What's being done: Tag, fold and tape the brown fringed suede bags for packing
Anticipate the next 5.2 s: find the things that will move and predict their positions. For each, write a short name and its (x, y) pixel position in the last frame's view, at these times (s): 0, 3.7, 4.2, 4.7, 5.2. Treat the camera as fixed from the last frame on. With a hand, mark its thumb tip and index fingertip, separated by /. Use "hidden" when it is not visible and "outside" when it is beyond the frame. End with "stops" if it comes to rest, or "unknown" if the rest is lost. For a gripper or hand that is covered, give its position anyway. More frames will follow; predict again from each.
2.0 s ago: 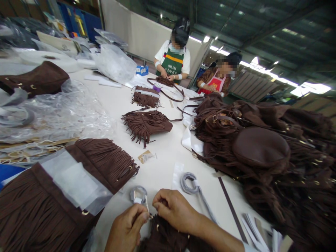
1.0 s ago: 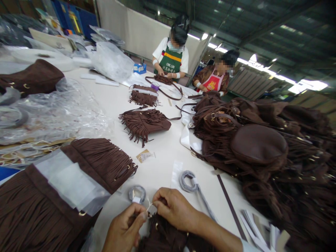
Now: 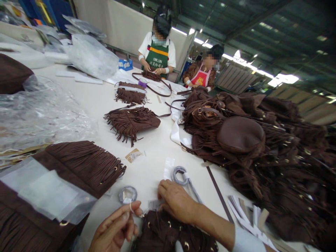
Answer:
brown fringed suede bag with wrapped coiled straps: (173, 237) outside outside outside outside
right hand: (163, 205)/(160, 200) (168, 241)/(166, 219) outside/(181, 251) outside outside

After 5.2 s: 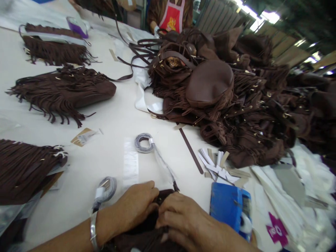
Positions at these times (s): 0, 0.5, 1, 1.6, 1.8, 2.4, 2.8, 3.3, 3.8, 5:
brown fringed suede bag with wrapped coiled straps: (147, 235) (154, 222) (155, 232) (160, 231) (155, 234) (157, 235) (158, 230) (164, 236) (162, 241) (166, 241)
left hand: (155, 203)/(154, 205) (147, 199)/(147, 203) (142, 193)/(144, 196) (148, 203)/(154, 205) (157, 203)/(153, 207) (144, 195)/(148, 200) (140, 193)/(149, 196) (167, 206)/(167, 208) (168, 207)/(170, 210) (170, 213)/(173, 211)
right hand: (164, 238)/(158, 233) (180, 239)/(188, 232) (192, 246)/(197, 239) (190, 251)/(191, 243) outside/(182, 238) outside outside (186, 250)/(180, 245) outside (195, 237)/(185, 228)

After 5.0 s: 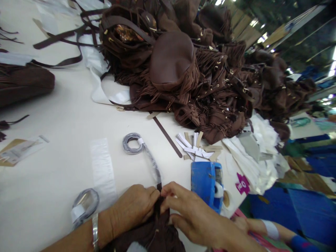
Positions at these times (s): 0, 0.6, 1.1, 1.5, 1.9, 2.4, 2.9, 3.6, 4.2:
brown fringed suede bag with wrapped coiled straps: (147, 235) (138, 245) (137, 244) (137, 245) (140, 236) (139, 237) (131, 240) (137, 228) (135, 228)
left hand: (152, 204)/(155, 200) (152, 200)/(153, 203) (149, 196)/(154, 200) (147, 197)/(149, 199) (143, 199)/(151, 200) (148, 201)/(148, 208) (147, 196)/(145, 204) (127, 207)/(132, 204) (102, 218)/(115, 196)
right hand: (173, 221)/(162, 217) (167, 244)/(154, 250) (167, 244)/(154, 251) (171, 250)/outside (166, 240)/(148, 234) (160, 240)/(159, 231) outside/(156, 245) (160, 233)/(154, 221) (164, 225)/(146, 215)

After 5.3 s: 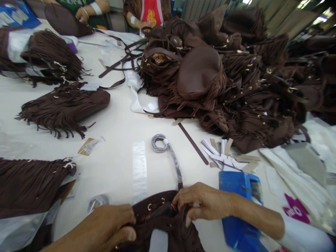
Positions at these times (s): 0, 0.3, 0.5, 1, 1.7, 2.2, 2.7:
brown fringed suede bag with wrapped coiled straps: (160, 230) (161, 225) (160, 227) (153, 242) (154, 237) (152, 235) (151, 232)
left hand: (135, 231)/(135, 239) (132, 238)/(124, 244) (131, 237)/(124, 246) outside/(130, 242) outside/(126, 236) (110, 235)/(132, 198) (109, 242)/(122, 217)
right hand: (187, 222)/(180, 216) (183, 222)/(187, 215) (182, 223)/(187, 213) (182, 231)/(182, 219) (186, 217)/(191, 217) (137, 240)/(134, 223) (132, 241)/(138, 226)

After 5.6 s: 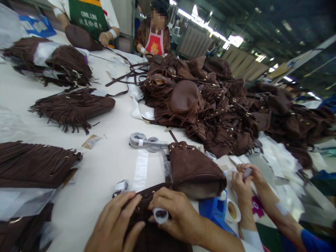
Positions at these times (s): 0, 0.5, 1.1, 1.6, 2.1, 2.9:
brown fringed suede bag with wrapped coiled straps: (155, 225) (146, 217) (148, 212) (148, 213) (149, 213) (144, 214)
right hand: (152, 225)/(149, 212) (158, 228)/(153, 221) (219, 182)/(206, 182) (212, 189)/(200, 186) (211, 186)/(199, 185) (149, 214)/(145, 191)

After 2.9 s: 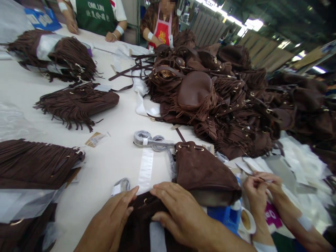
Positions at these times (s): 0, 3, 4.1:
brown fringed suede bag with wrapped coiled straps: (147, 225) (147, 237) outside
right hand: (153, 227)/(148, 198) (168, 215)/(167, 198) unknown

